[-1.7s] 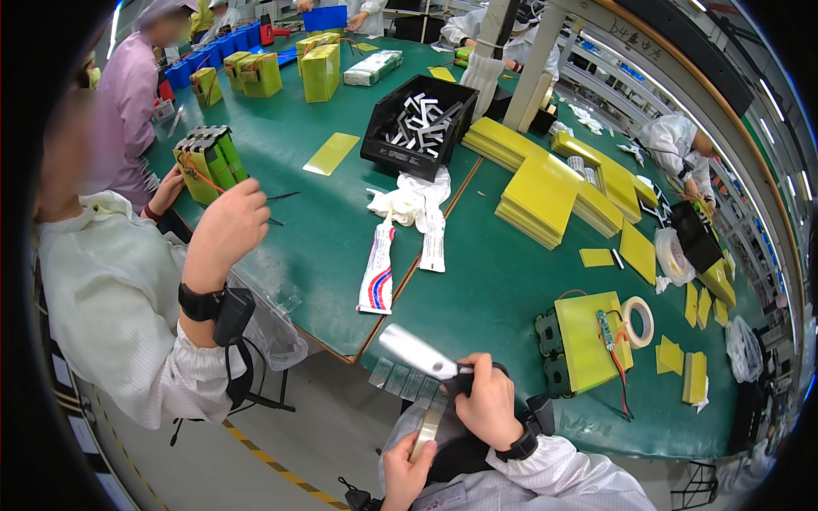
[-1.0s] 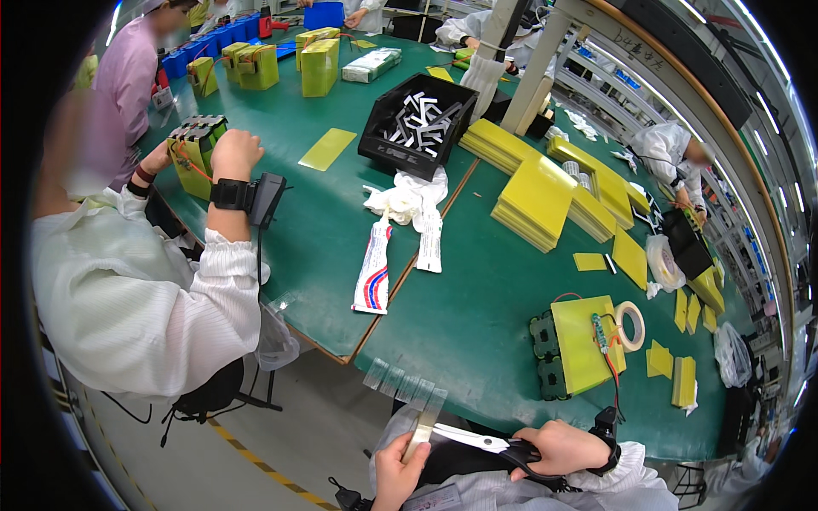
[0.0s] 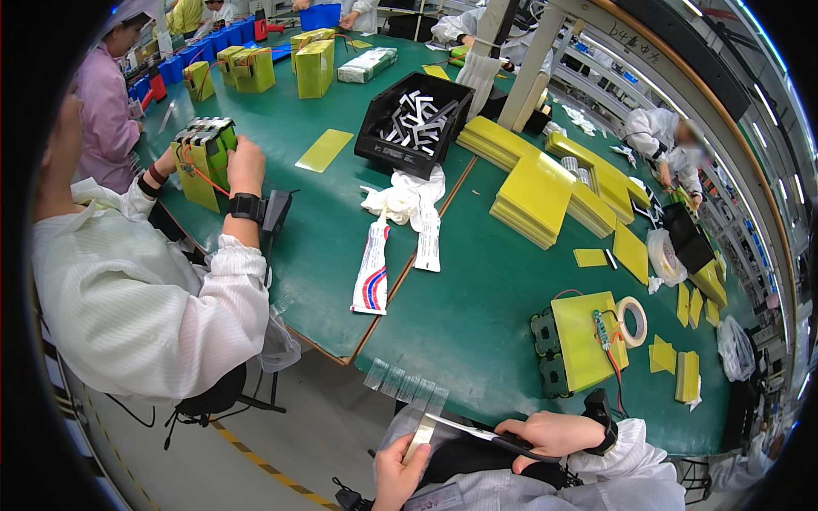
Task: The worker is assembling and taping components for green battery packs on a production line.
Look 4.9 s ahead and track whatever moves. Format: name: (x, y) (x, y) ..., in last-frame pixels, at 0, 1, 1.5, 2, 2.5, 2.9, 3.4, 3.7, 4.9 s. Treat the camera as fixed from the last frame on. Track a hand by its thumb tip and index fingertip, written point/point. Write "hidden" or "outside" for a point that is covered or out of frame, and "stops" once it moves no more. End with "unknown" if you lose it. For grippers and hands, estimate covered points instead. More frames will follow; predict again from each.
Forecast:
black-handled scissors: (492, 437) (490, 435) (486, 440) (455, 415) (450, 397) (451, 371) (448, 373) (497, 419) (496, 434)
roll of clear tape: (419, 441) (419, 440) (414, 447) (433, 456) (430, 442) (433, 444) (434, 440) (432, 440) hidden
left hand: (426, 443)/(420, 455) (426, 446)/(423, 453) (420, 453)/(418, 458) (434, 460)/(432, 462) (440, 457)/(438, 457) (436, 466)/(436, 464) (438, 450)/(438, 446) (431, 446)/(430, 454) unknown
right hand: (510, 472)/(504, 434) (510, 471)/(508, 438) (509, 477)/(503, 440) (475, 442)/(474, 410) (469, 427)/(468, 393) (472, 402)/(476, 370) (472, 399)/(480, 367) (511, 454)/(517, 421) (521, 465)/(517, 436)

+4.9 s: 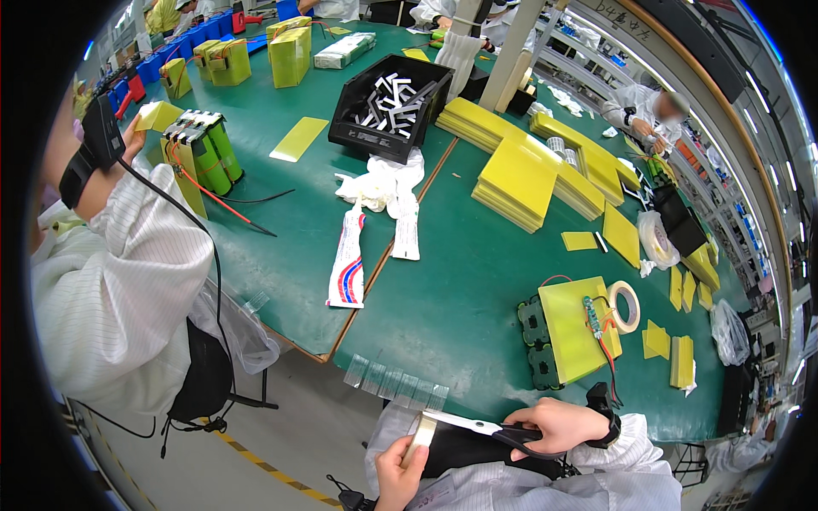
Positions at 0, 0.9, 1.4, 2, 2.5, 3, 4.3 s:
black-handled scissors: (486, 428) (465, 427) (433, 418) (432, 419) (428, 419) hidden hidden
roll of clear tape: hidden (414, 458) (425, 445) (443, 445) hidden hidden hidden
right hand: (512, 460)/(507, 429) (478, 458)/(485, 414) (461, 430)/(460, 408) (461, 431)/(457, 405) (460, 433)/(453, 405) (435, 431)/(436, 414) (435, 451)/(428, 433)

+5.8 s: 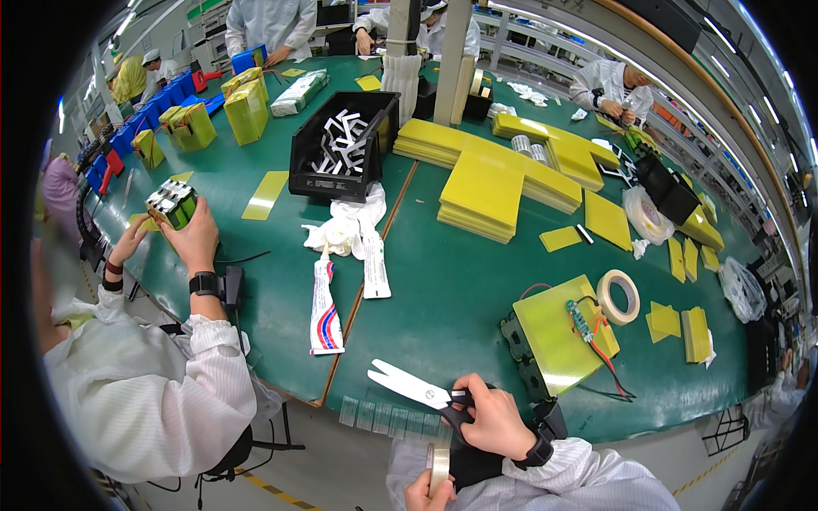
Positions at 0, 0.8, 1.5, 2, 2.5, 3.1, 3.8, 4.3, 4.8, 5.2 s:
black-handled scissors: (435, 397) (479, 464) (503, 453) (501, 455) (505, 452) (498, 449) (494, 449) (481, 477) (517, 441) (451, 444)
roll of clear tape: (438, 469) (435, 481) (435, 468) (436, 469) (435, 469) (438, 467) (434, 468) (421, 490) (379, 480) (449, 482)
left hand: (446, 480)/(450, 481) (442, 481)/(446, 482) (444, 480)/(448, 478) (443, 478)/(448, 478) (441, 476)/(446, 478) (443, 476)/(446, 481) (442, 475)/(446, 482) (423, 503)/(426, 510) (397, 492)/(404, 495) (461, 496)/(461, 497)
right hand: (451, 417)/(458, 389) (494, 485)/(496, 449) (525, 483)/(533, 450) (525, 486)/(527, 451) (525, 482)/(531, 449) (519, 482)/(529, 450) (512, 482)/(525, 449) (512, 501)/(507, 466) (510, 488)/(511, 452) (471, 466)/(468, 436)

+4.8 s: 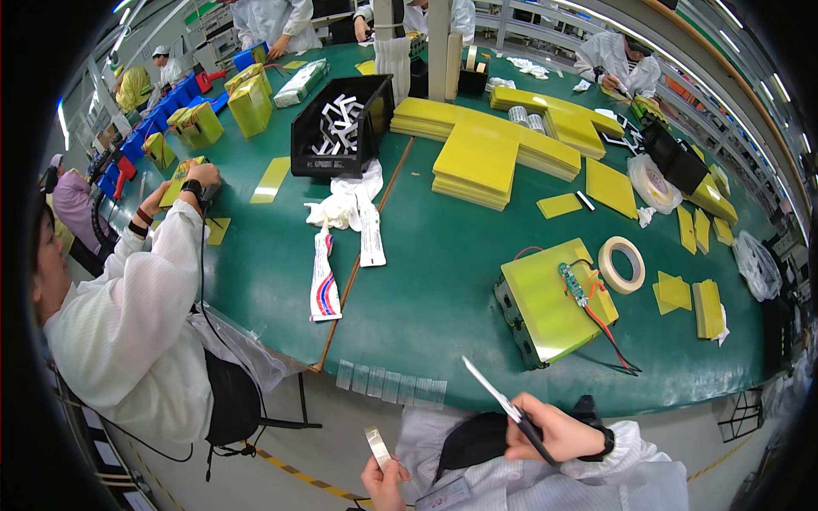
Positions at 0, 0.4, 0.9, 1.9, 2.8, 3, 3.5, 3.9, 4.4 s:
black-handled scissors: (511, 410) (447, 412) (447, 369) (448, 381) (516, 427) (508, 423) (506, 422) (501, 445) (500, 417)
roll of clear tape: (378, 448) (446, 453) (449, 446) (449, 441) (448, 445) (448, 443) (445, 444) (438, 460) (433, 448)
left hand: (395, 462)/(402, 465) (457, 467)/(459, 470) (454, 457)/(458, 457) (455, 450)/(459, 456) (454, 451)/(458, 461) (453, 449)/(457, 456) (451, 450)/(456, 458) (439, 474)/(443, 477) (439, 462)/(443, 469)
right hand: (502, 460)/(505, 423) (466, 436)/(463, 404) (467, 392)/(471, 362) (473, 407)/(476, 373) (541, 457)/(541, 424) (532, 452)/(531, 420) (527, 449)/(538, 428) (536, 468)/(524, 434) (521, 440)/(520, 407)

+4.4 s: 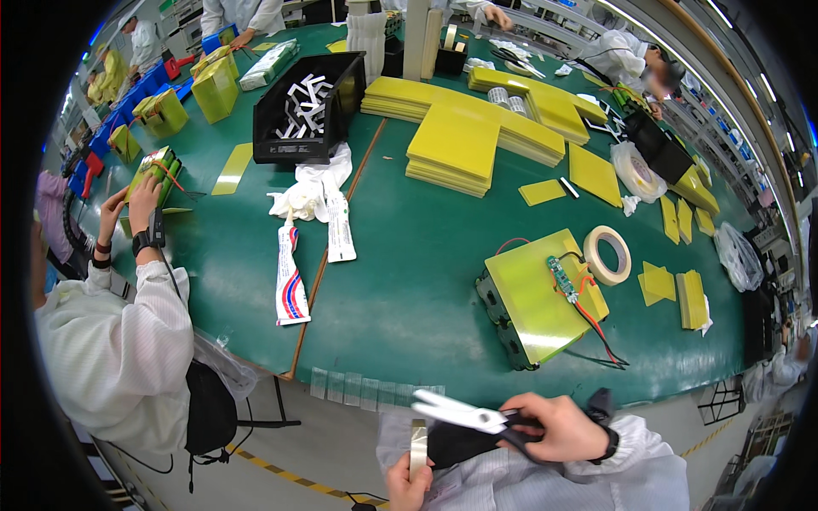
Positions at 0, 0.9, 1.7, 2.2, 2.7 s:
black-handled scissors: (487, 420) (435, 402) (438, 372) (465, 393) (521, 430)
roll of clear tape: (418, 451) (443, 442) (452, 449) (449, 444) (448, 444)
left hand: (425, 465)/(430, 471) (453, 457)/(458, 456) (457, 463)/(464, 464) (457, 460)/(462, 458) (453, 459)/(459, 457)
right hand: (510, 442)/(507, 409) (465, 415)/(461, 387) (464, 391)/(467, 362) (488, 420)/(489, 385) (548, 455)/(547, 425)

